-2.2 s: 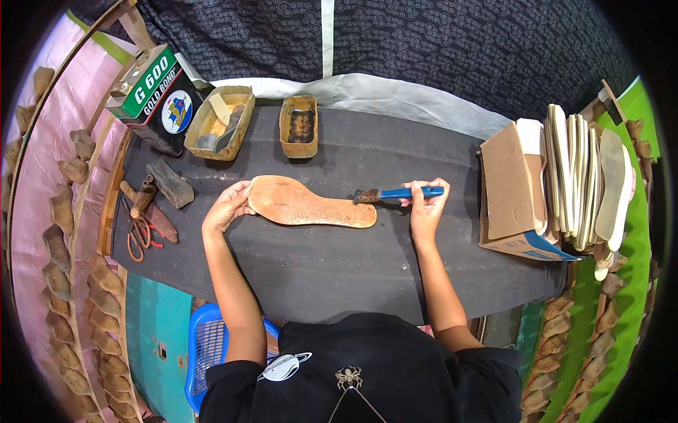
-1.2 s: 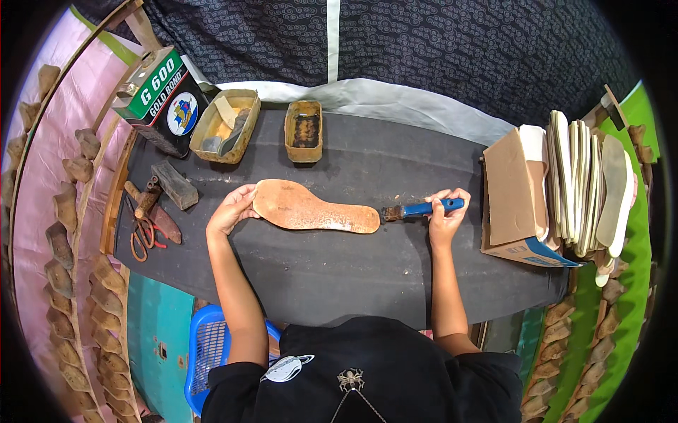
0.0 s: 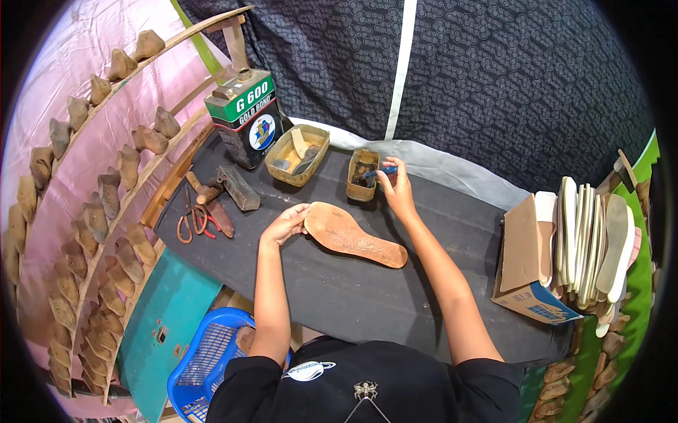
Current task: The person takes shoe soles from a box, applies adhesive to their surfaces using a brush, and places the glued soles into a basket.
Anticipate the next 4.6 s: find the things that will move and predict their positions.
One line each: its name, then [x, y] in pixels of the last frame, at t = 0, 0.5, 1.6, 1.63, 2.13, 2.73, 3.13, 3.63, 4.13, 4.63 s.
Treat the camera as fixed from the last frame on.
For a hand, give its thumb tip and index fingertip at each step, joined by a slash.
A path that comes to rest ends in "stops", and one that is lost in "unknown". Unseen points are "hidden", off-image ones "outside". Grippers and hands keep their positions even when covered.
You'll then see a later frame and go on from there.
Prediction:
tan shoe sole: [354, 239] [342, 246] [280, 384] [277, 384] [253, 367] [256, 345] stops
left hand: [308, 211]/[316, 208] [283, 229]/[292, 219] [226, 381]/[231, 368] [224, 381]/[229, 369] [214, 345]/[221, 343] [219, 342]/[219, 339] [240, 340]/[240, 330] [379, 335]/[385, 316] [556, 318]/[559, 302] [606, 282]/[597, 248]
right hand: [379, 174]/[390, 159] [387, 179]/[413, 157] [346, 386]/[336, 362] [341, 385]/[332, 364] [297, 381]/[297, 371] [316, 366]/[322, 363] [317, 363]/[320, 356] [424, 357]/[423, 339] [573, 328]/[573, 317] [593, 305]/[601, 289]

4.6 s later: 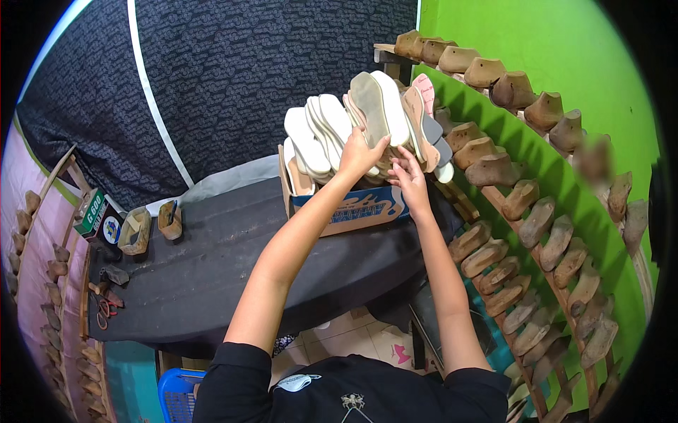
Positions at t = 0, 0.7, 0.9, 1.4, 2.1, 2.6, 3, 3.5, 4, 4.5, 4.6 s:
pink shoe sole with red print and grey back: [371, 109] [368, 107] [361, 108] [274, 149] [170, 256] [161, 264] [174, 268] [188, 274] stops
left hand: [388, 139]/[359, 127] [383, 133]/[353, 122] [365, 120]/[357, 124] [278, 198]/[263, 161] [207, 276]/[175, 257] [197, 280]/[169, 261] [149, 286]/[166, 271] [145, 293]/[161, 281] [150, 292]/[162, 283] stops
right hand: [395, 165]/[399, 148] [392, 165]/[398, 147] [390, 166]/[394, 148] [315, 189]/[315, 170] [219, 268]/[214, 268] [207, 273]/[206, 269] [220, 266]/[219, 259] [232, 265]/[232, 259] [187, 218]/[195, 207] [178, 206]/[182, 206] [177, 205]/[180, 204]

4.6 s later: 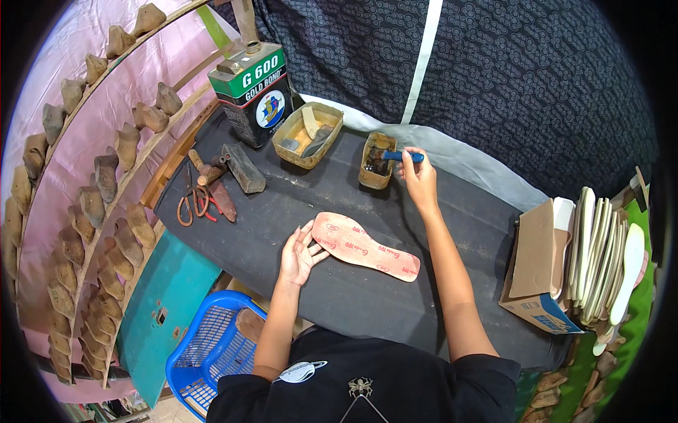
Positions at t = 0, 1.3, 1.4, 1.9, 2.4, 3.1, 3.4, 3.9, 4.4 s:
blue-handled glue brush: [398, 155] [414, 159] [415, 164] [375, 258] [351, 266] [356, 270] [369, 284] [364, 281] [356, 261]
left hand: [298, 228]/[317, 221] [309, 232]/[326, 231] [310, 231]/[328, 231] [311, 233]/[326, 233] [312, 234]/[326, 234] [313, 233]/[326, 233] [314, 233]/[327, 233] [315, 233]/[328, 233] [310, 228]/[323, 223]
right hand: [405, 154]/[405, 151] [444, 159]/[432, 158] [446, 166]/[433, 165] [392, 254]/[392, 247] [355, 275]/[362, 261] [359, 278]/[366, 265] [373, 290]/[378, 280] [369, 288]/[373, 280] [365, 267]/[367, 257]

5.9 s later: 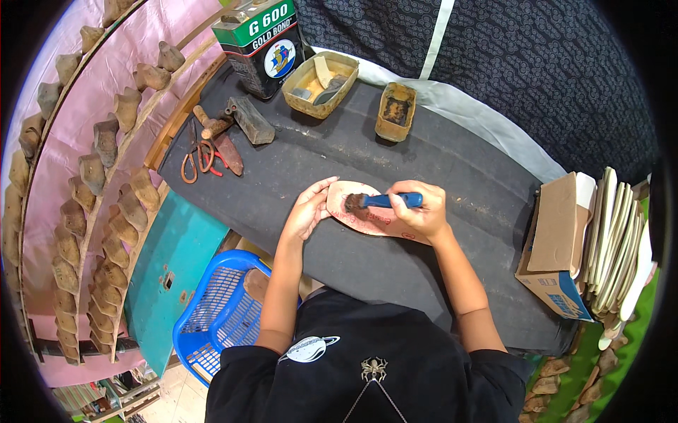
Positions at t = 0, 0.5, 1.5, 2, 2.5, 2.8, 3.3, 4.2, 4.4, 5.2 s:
blue-handled glue brush: [382, 201] [410, 200] [415, 109] [401, 176] [378, 197] [398, 202] [378, 188] [387, 174] [403, 177] [412, 116]
right hand: [392, 199]/[395, 195] [420, 180]/[422, 186] [425, 107]/[427, 108] [418, 160]/[416, 164] [381, 190]/[389, 189] [398, 187]/[405, 191] [388, 183]/[391, 180] [396, 159]/[398, 165] [411, 159]/[414, 167] [418, 111]/[419, 111]

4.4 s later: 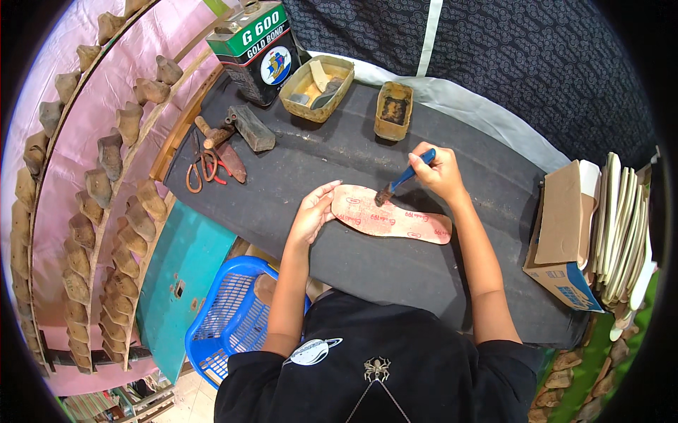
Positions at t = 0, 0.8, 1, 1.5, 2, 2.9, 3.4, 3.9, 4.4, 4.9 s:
blue-handled glue brush: [405, 176] [411, 114] [413, 109] [429, 113] [387, 180] [422, 181] [421, 201] [439, 133] [413, 112] [434, 151]
pink shoe sole with red print and grey back: [389, 218] [390, 218] [390, 218] [388, 217] [386, 217] [391, 219] [390, 216] [389, 202] stops
right hand: [411, 157]/[415, 165] [416, 108]/[417, 108] [420, 107]/[422, 106] [449, 118]/[445, 115] [403, 170]/[403, 172] [428, 158]/[434, 170] [432, 188]/[436, 193] [454, 139]/[453, 133] [417, 112]/[421, 108] [457, 139]/[454, 142]

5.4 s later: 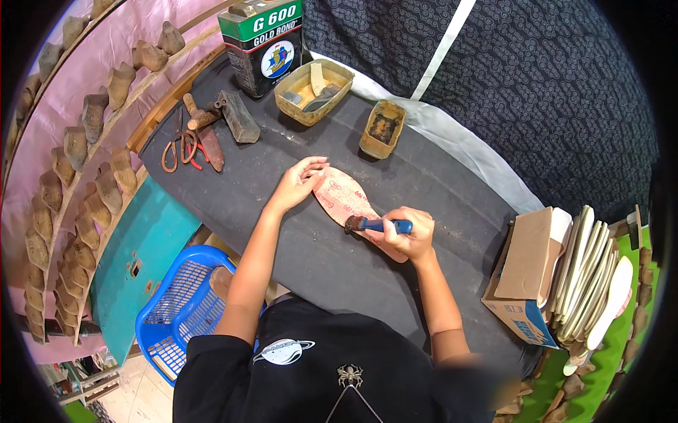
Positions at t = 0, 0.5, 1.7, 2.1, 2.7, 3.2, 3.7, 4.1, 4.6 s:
blue-handled glue brush: [377, 225] [370, 224] [408, 231] [410, 225] [410, 216] [423, 179] [400, 135] [416, 130] [436, 147]
left hand: [323, 172]/[326, 161] [323, 173]/[327, 161] [328, 217]/[333, 160] [328, 218]/[332, 160] [327, 218]/[332, 161] [311, 167]/[324, 154] [315, 169]/[330, 167] [314, 166]/[330, 164] [316, 173]/[328, 163]
right hand: [386, 221]/[393, 220] [380, 225]/[386, 221] [413, 221]/[417, 220] [419, 215]/[421, 216] [421, 207]/[423, 209] [445, 177]/[439, 176] [406, 131]/[409, 131] [425, 134]/[427, 130] [467, 159]/[454, 154]

